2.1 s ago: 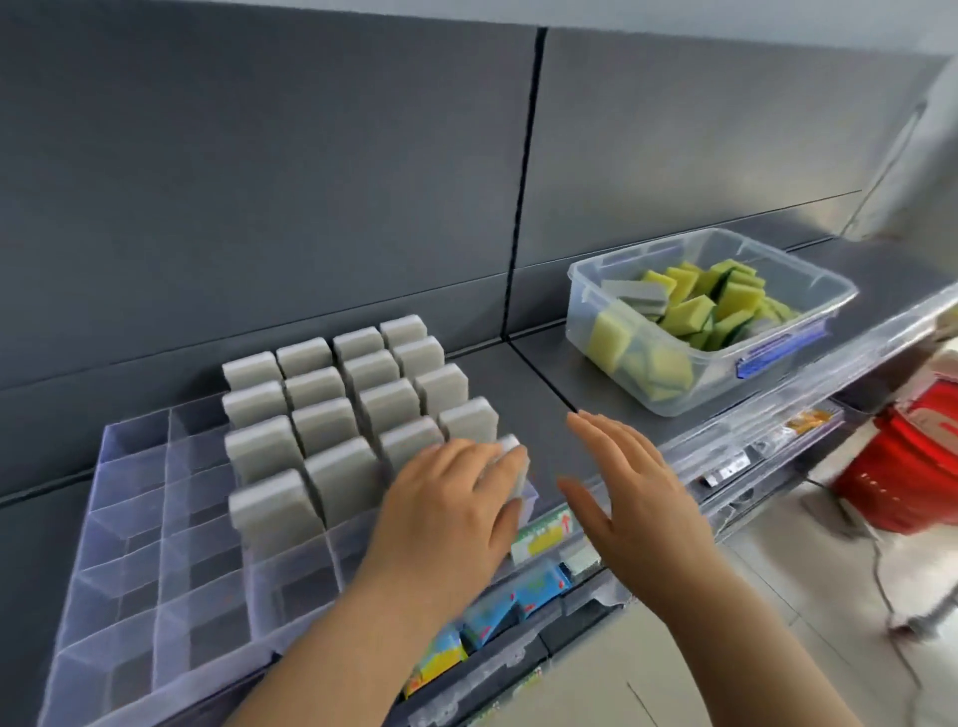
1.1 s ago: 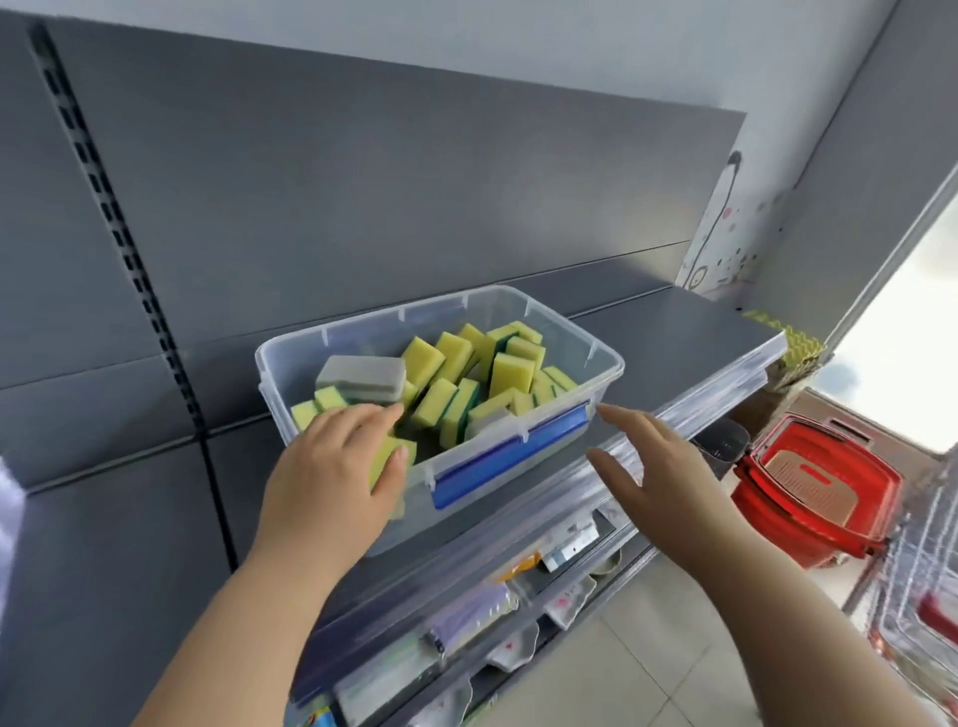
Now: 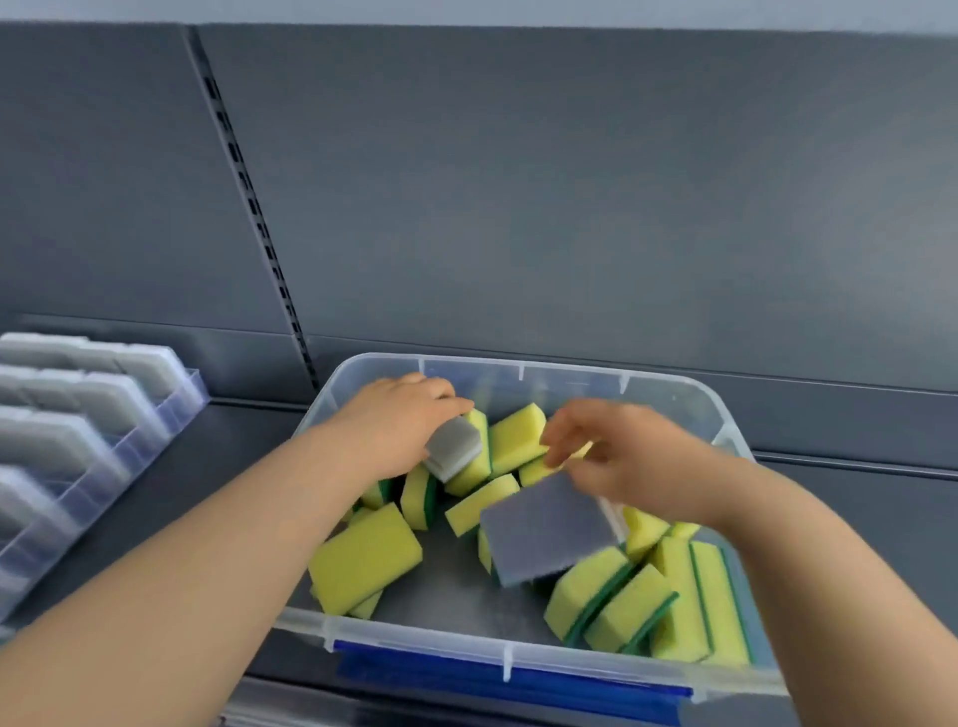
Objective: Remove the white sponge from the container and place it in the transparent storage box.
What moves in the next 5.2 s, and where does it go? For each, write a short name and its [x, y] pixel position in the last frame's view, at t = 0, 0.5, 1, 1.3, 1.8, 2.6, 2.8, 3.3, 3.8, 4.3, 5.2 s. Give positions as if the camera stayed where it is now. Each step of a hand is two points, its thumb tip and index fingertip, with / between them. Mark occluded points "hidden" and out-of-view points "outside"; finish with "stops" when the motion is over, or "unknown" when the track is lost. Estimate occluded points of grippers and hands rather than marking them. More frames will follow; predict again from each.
white sponge: [448, 445] [459, 427] [465, 431] [454, 429] [455, 444] [458, 391] [457, 405] [456, 459] [470, 397] [242, 457] outside
white sponge: [549, 526] [591, 457] [579, 436] [572, 421] [550, 439] [559, 422] [564, 432] [572, 465] [611, 445] [347, 501] outside
left hand: [428, 434]/[477, 390] [467, 466]/[471, 395] [479, 393]/[488, 364] [463, 397]/[463, 373] [467, 416]/[469, 375] [457, 377]/[452, 321] [460, 362]/[457, 322] [425, 448]/[457, 422] [488, 375]/[458, 347] [199, 436]/[198, 363] outside
right hand: [568, 465]/[544, 452] [608, 465]/[590, 443] [579, 458]/[585, 409] [605, 404]/[618, 403] [590, 430]/[587, 410] [588, 448]/[589, 414] [597, 444]/[593, 408] [592, 455]/[588, 416] [622, 426]/[609, 383] [384, 458]/[369, 381] outside

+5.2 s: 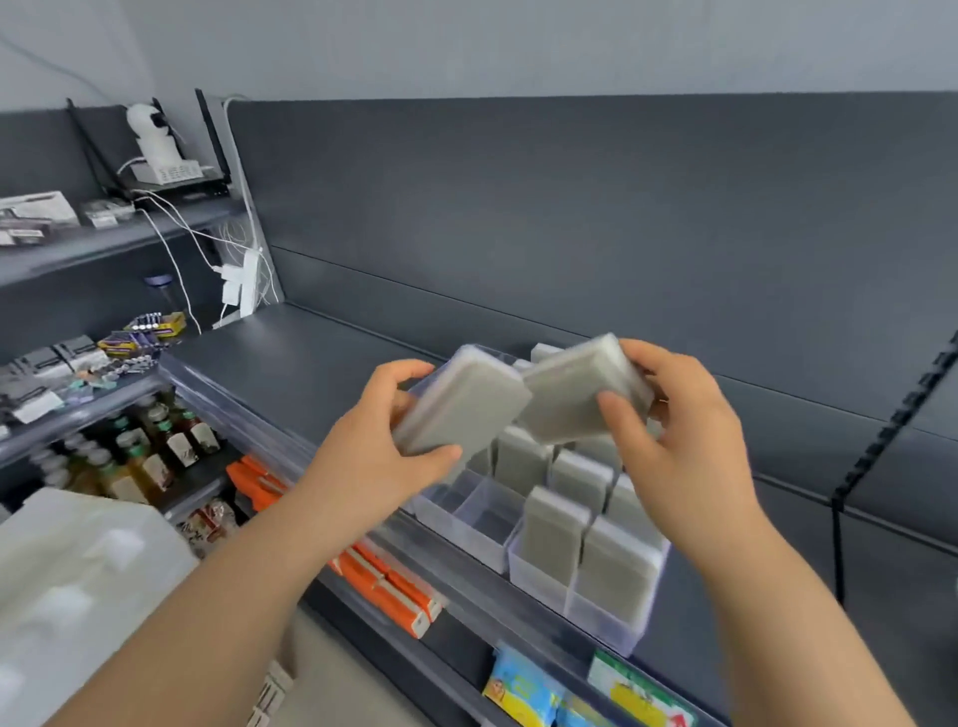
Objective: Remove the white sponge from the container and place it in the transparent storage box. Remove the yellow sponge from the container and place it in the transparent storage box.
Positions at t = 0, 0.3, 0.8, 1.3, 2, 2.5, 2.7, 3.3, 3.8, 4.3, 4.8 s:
white sponge: [461, 408] [437, 362] [438, 381] [436, 429] [450, 483] [447, 478] [447, 479] [447, 477] stops
white sponge: [584, 390] [513, 312] [503, 338] [492, 414] [482, 443] [489, 450] [485, 459] [485, 487] [492, 503] stops
left hand: [460, 448]/[440, 372] [455, 381]/[431, 284] [444, 372]/[448, 328] [440, 435]/[442, 384] [445, 473]/[478, 438] [443, 468]/[470, 438] [443, 469]/[470, 439] [445, 468]/[472, 438] [442, 469]/[471, 437] [436, 480]/[464, 446] [445, 453]/[477, 446]
right hand: [605, 394]/[600, 346] [521, 321]/[518, 276] [517, 344]/[520, 299] [507, 433]/[514, 381] [500, 457]/[506, 405] [504, 461]/[513, 412] [496, 466]/[508, 422] [493, 497]/[496, 454] [488, 548]/[493, 482] [465, 542]/[496, 474] [490, 520]/[514, 464]

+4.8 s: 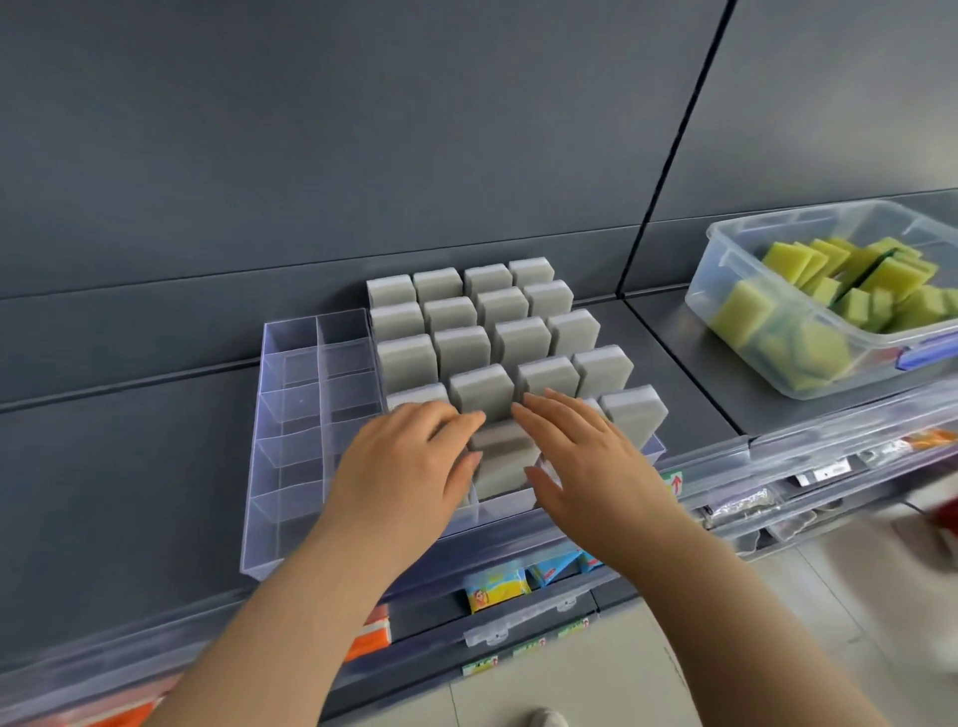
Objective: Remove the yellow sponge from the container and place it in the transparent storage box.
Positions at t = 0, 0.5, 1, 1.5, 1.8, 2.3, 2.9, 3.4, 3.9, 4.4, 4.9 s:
yellow sponge with green pad: hidden [786, 266] [786, 266] [786, 266] [786, 266] [788, 272] [891, 221] outside [905, 495] [660, 540] [368, 426]
yellow sponge with green pad: hidden [901, 278] [901, 278] [901, 278] [901, 278] [947, 240] outside outside outside [802, 350] [492, 225]
left hand: [471, 451]/[472, 419] [827, 479]/[791, 442] outside [941, 238]/[907, 229] [896, 249]/[856, 245] [804, 245]/[808, 238] [917, 222]/[919, 195] outside outside [718, 586]/[726, 530] [391, 448]/[364, 376]
right hand: [532, 473]/[520, 407] [933, 508]/[929, 443] outside outside [903, 258]/[889, 249] [957, 234]/[930, 205] outside outside outside [806, 368]/[822, 319] [516, 230]/[503, 178]

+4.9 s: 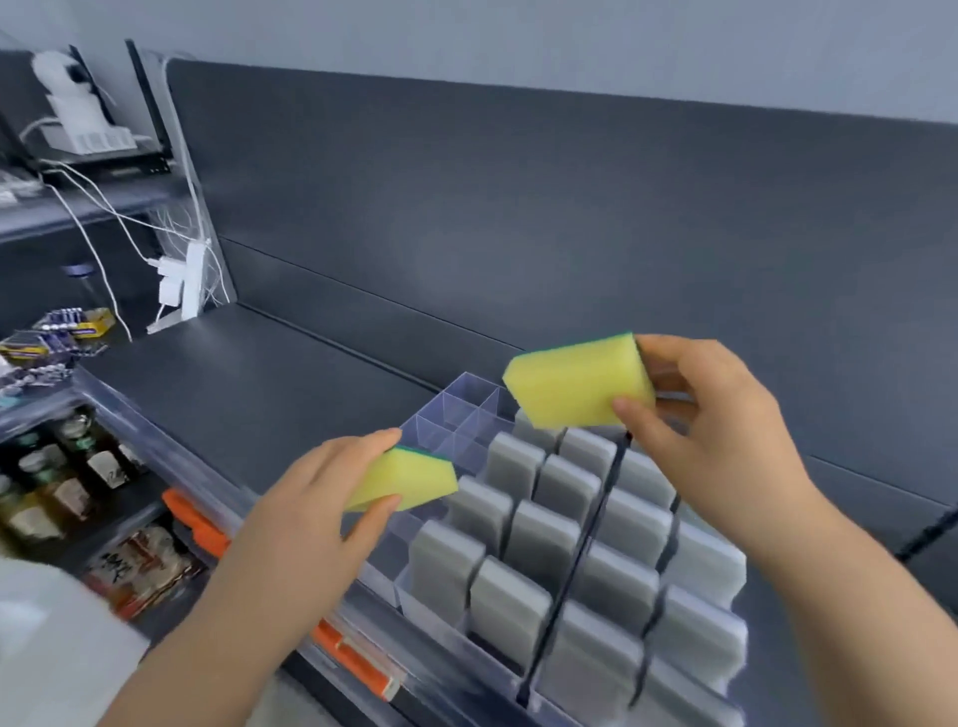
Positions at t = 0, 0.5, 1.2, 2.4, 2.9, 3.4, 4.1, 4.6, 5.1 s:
yellow sponge with green pad: [401, 478] [342, 350] [369, 344] [459, 371] [463, 379] [465, 396] stops
yellow sponge with green pad: [579, 382] [469, 345] [467, 365] [487, 363] [487, 367] [475, 366] stops
left hand: [390, 504]/[399, 435] [328, 359]/[342, 314] [353, 352]/[371, 316] [453, 363]/[460, 348] [452, 371]/[464, 357] [433, 399]/[446, 385] [433, 349]/[453, 338] [631, 630]/[675, 584] outside
right hand: [616, 401]/[618, 348] [477, 336]/[483, 312] [476, 353]/[477, 341] [486, 368]/[483, 368] [475, 385]/[487, 359] [468, 384]/[478, 355] [457, 351]/[477, 324] [668, 680]/[743, 604] unknown

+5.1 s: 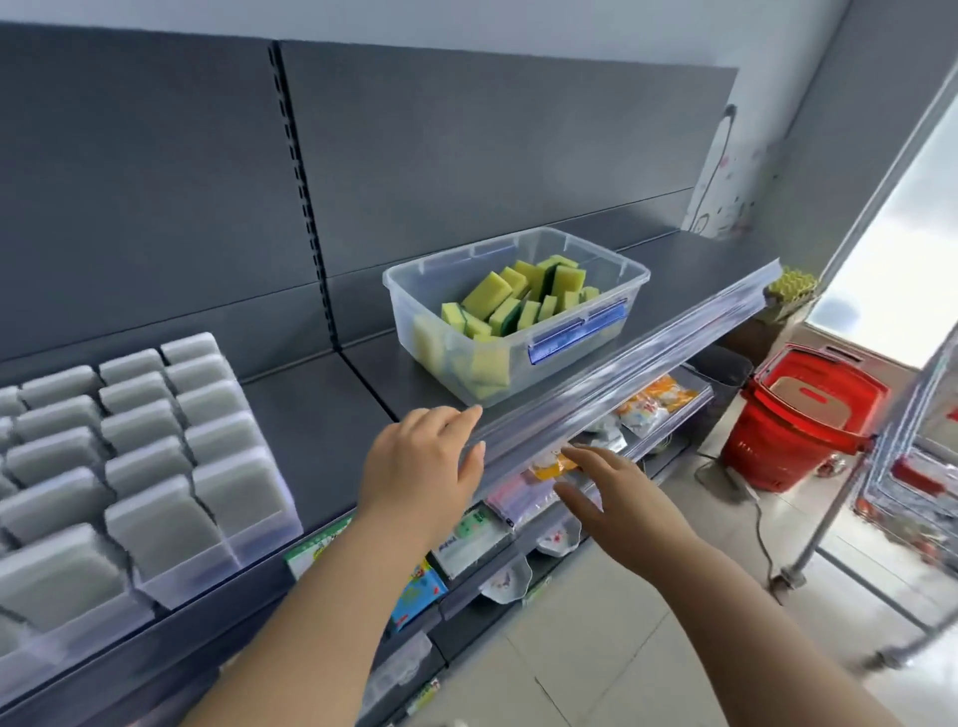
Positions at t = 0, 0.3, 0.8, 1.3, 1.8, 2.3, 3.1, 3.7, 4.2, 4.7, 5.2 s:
yellow sponge with green pad: [527, 315] [527, 315] [527, 315] [527, 315] [521, 321] [516, 320] [539, 256] [346, 458] outside outside outside
yellow sponge with green pad: hidden [570, 304] [570, 304] [576, 297] [584, 259] [588, 259] [562, 241] [423, 358] [63, 493] outside outside
left hand: [476, 445]/[468, 424] [525, 320]/[521, 312] [533, 270]/[531, 255] [528, 281]/[519, 273] [552, 307]/[534, 287] [562, 314]/[524, 308] [548, 251]/[540, 222] [380, 477]/[340, 435] outside outside outside
right hand: [553, 480]/[554, 439] [583, 335]/[582, 309] [580, 264]/[570, 251] [576, 295]/[549, 288] [587, 266]/[570, 259] [593, 255]/[571, 250] [563, 248]/[546, 221] [435, 370]/[404, 325] [119, 495]/[64, 443] outside outside

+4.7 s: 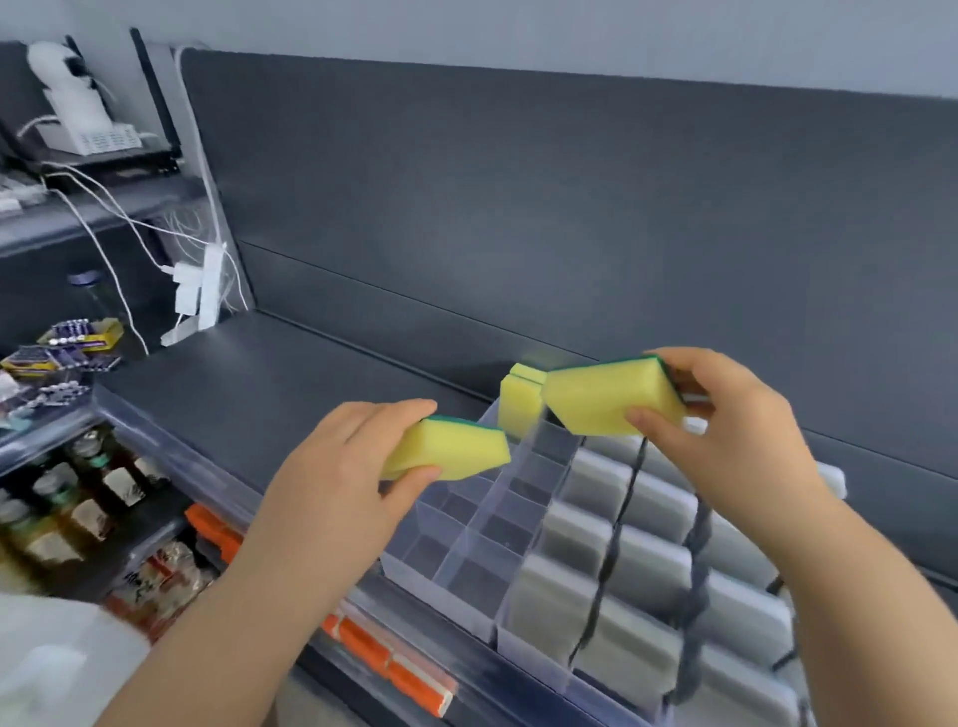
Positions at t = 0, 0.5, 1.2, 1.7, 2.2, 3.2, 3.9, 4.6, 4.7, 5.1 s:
yellow sponge with green pad: [446, 450] [420, 369] [443, 349] [453, 361] [457, 365] [554, 376] [570, 396] [569, 401] [567, 406] [565, 422]
yellow sponge with green pad: [614, 396] [549, 347] [563, 365] [567, 379] [562, 382] hidden hidden hidden hidden [571, 387]
left hand: [428, 478]/[428, 408] [394, 376]/[405, 328] [421, 352]/[432, 306] [434, 365]/[444, 321] [438, 367]/[448, 324] [550, 363]/[565, 333] [575, 384]/[595, 364] [560, 377]/[572, 375] [565, 384]/[568, 382] [548, 409]/[588, 390]
right hand: [631, 415]/[637, 358] [563, 363]/[591, 323] [592, 367]/[586, 340] [596, 379]/[588, 360] [594, 377]/[584, 367] [605, 379]/[601, 364] [621, 405]/[607, 397] [617, 413]/[601, 406] [617, 416]/[601, 408] [608, 409]/[599, 400]

